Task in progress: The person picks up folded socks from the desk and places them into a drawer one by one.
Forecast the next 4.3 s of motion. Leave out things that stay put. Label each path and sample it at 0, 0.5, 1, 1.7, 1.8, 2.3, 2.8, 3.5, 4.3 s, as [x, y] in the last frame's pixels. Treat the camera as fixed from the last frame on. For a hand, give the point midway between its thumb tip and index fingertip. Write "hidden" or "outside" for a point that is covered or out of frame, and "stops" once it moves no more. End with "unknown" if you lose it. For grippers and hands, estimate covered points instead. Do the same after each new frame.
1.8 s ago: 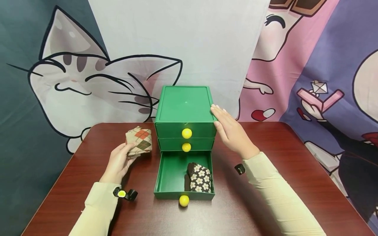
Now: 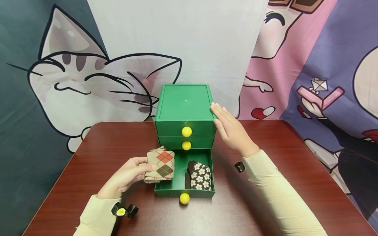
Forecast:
folded beige argyle socks: [160, 165] [172, 166] [176, 170] [177, 173] [177, 173] [174, 173] stops
left hand: [156, 167] [166, 167] [170, 168] [170, 172] [169, 170] [166, 167] [167, 166] [178, 201] [185, 205]

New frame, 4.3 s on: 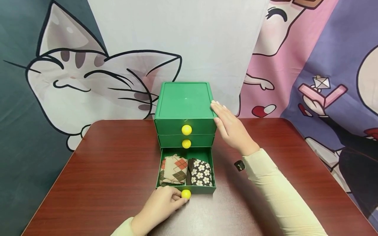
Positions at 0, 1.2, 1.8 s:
folded beige argyle socks: [174, 170] [176, 154] hidden
green drawer with yellow knob: [186, 171] [187, 158] [186, 153]
left hand: [185, 203] [186, 174] [185, 163]

